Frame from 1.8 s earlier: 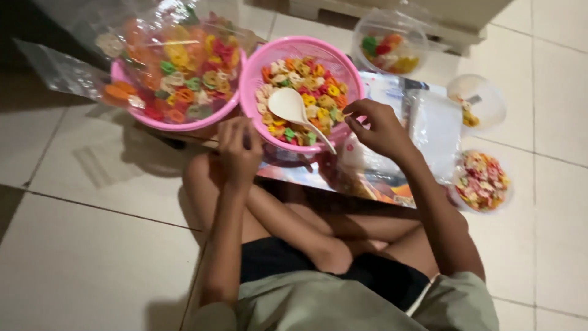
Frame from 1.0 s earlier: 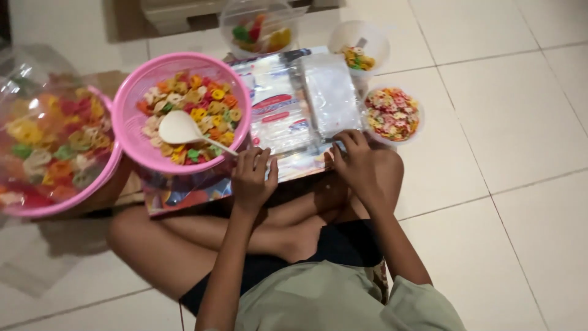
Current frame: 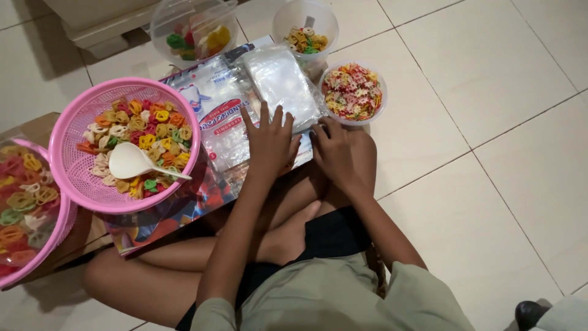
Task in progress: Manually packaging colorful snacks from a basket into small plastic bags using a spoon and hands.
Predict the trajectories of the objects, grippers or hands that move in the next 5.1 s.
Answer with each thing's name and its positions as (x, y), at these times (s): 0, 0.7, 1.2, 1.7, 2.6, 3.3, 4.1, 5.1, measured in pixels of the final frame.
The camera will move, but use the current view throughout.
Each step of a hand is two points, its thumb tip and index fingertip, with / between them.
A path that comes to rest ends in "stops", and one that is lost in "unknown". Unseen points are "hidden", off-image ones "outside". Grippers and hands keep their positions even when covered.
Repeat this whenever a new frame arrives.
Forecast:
small clear plastic bag: hidden (287, 90) (303, 98) (316, 108) (321, 113) (344, 140) (180, 173) (151, 179)
left hand: (298, 137)/(288, 116) (292, 137)/(281, 121) (289, 138)/(284, 121) (292, 135)/(283, 122) (290, 134)/(281, 120) (300, 134)/(302, 120) (159, 170)/(163, 168) (135, 189)/(139, 182)
right hand: (312, 136)/(311, 127) (324, 103)/(326, 99) (336, 116)/(341, 110) (351, 114)/(353, 106) (348, 127)/(349, 126) (386, 154)/(389, 151) (246, 166)/(253, 144) (208, 188)/(205, 190)

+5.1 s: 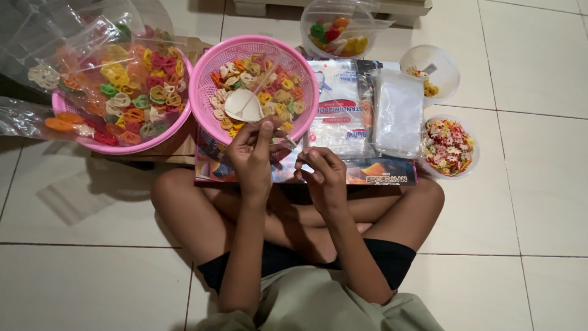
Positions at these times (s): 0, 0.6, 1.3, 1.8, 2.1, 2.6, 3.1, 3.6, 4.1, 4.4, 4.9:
small clear plastic bag: (276, 120) (281, 141) (295, 174) (330, 173) (332, 168) (322, 166) (321, 164) (313, 161) (307, 148) (292, 135) (281, 129)
left hand: (267, 121)/(269, 117) (262, 126)/(266, 127) (284, 161)/(286, 161) (332, 159)/(332, 151) (338, 160)/(328, 154) (334, 174)/(325, 158) (326, 169)/(325, 156) (322, 165)/(320, 151) (305, 158)/(304, 163) (311, 154)/(303, 159) (301, 149)/(302, 156)
right hand: (312, 151)/(306, 152) (336, 148)/(348, 128) (318, 153)/(316, 151) (345, 156)/(347, 158) (344, 158)/(347, 161) (331, 160)/(333, 158) (323, 160)/(328, 152) (322, 158)/(322, 152) (326, 152)/(325, 158) (312, 154)/(313, 140) (312, 152)/(306, 160)

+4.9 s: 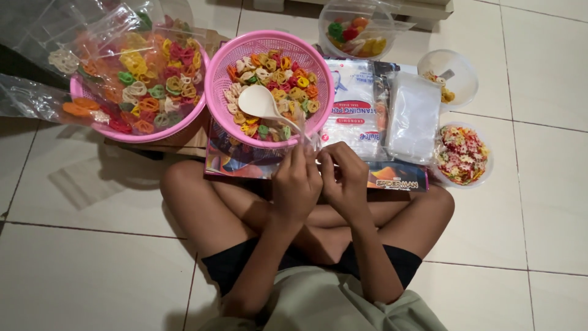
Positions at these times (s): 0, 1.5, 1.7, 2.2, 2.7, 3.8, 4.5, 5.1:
small clear plastic bag: (294, 127) (275, 131) (275, 130) (283, 135) (286, 133) (285, 160) (272, 147) (267, 144)
left hand: (312, 148)/(314, 155) (315, 145)/(315, 153) (316, 144)/(316, 155) (322, 153)/(323, 158) (324, 143)/(315, 164) (257, 129)/(245, 141) (250, 118)/(251, 97) (238, 116)/(242, 105)
right hand: (324, 152)/(317, 159) (325, 141)/(314, 150) (324, 136)/(314, 149) (334, 145)/(320, 147) (322, 142)/(315, 131) (316, 150)/(323, 145) (292, 147)/(295, 142) (289, 151)/(278, 144)

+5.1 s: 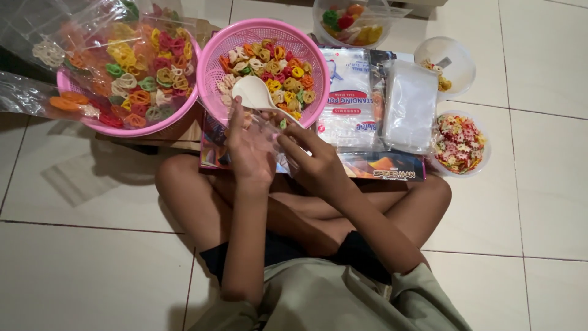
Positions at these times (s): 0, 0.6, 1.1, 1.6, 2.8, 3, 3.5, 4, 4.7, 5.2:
white plastic spoon: (257, 96) (257, 96) (257, 96) (257, 96) (273, 79) (274, 84) (258, 90) (261, 96) (279, 93) (274, 119)
small clear plastic bag: (265, 136) (272, 145) (257, 140) (258, 131) (179, 122) (178, 125) (171, 124) (163, 141) (175, 126) (192, 118)
left hand: (234, 107)/(238, 96) (229, 108)/(223, 112) (223, 111)/(243, 91) (239, 112)/(258, 102) (170, 119)/(182, 119) (160, 121)/(178, 117) (164, 127)/(178, 111) (177, 143)/(170, 106) (156, 122)/(181, 106) (174, 119)/(194, 102)
right hand: (287, 142)/(276, 136) (315, 143)/(312, 134) (282, 149)/(291, 143) (295, 140)/(283, 137) (318, 101)/(297, 80) (307, 100)/(302, 90) (290, 97)/(292, 97) (291, 98)/(300, 107) (322, 96)/(321, 101) (332, 116)/(325, 120)

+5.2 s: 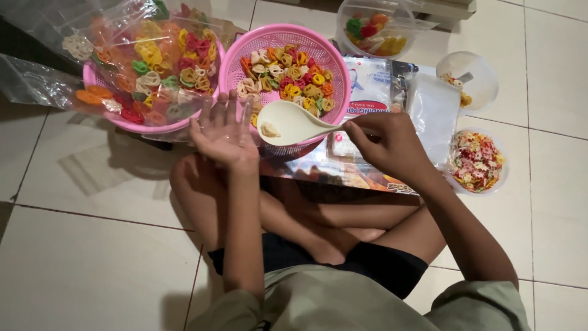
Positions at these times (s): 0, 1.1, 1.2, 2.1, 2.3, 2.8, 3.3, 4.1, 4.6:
white plastic spoon: (291, 124) (298, 94) (293, 98) (291, 98) (296, 101) (287, 125) (292, 123) (293, 92) (283, 90)
small clear plastic bag: (207, 118) (197, 137) (200, 138) (183, 146) (188, 142) (204, 133) (218, 134) (187, 141) (186, 143)
left hand: (189, 118)/(209, 101) (173, 140)/(187, 123) (178, 140)/(189, 124) (173, 143)/(186, 121) (179, 138)/(191, 118) (201, 129)/(210, 111) (224, 132)/(231, 111) (175, 144)/(187, 124) (175, 145)/(185, 130)
right hand: (351, 126)/(343, 129) (340, 101)/(339, 102) (328, 106)/(329, 106) (331, 101)/(335, 105) (346, 101)/(350, 110) (344, 118)/(343, 126) (338, 111)/(347, 111) (320, 100)/(322, 98) (318, 91)/(319, 92)

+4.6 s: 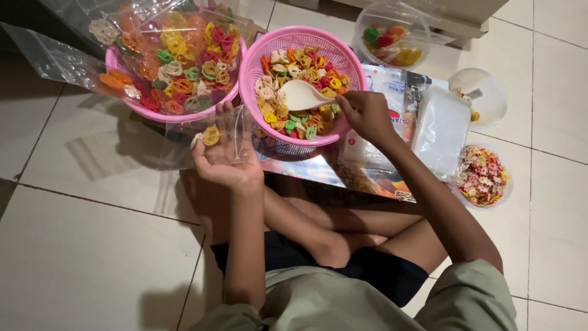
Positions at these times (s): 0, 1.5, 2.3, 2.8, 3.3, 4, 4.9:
white plastic spoon: (304, 96) (277, 91) (301, 99) stops
small clear plastic bag: (208, 138) (212, 133) (223, 127) (244, 127) (294, 96) (292, 94) (304, 80)
left hand: (197, 140)/(208, 126) (220, 126)/(213, 103) (255, 132)/(248, 119) (274, 133)/(269, 123) (274, 131)/(277, 125) (287, 107)/(288, 107) (307, 98)/(296, 106)
right hand: (339, 99)/(339, 100) (318, 99)/(334, 102) (327, 108)/(331, 95) (315, 113)/(314, 103) (323, 69)/(338, 29) (302, 123)/(303, 111) (309, 113)/(305, 103)

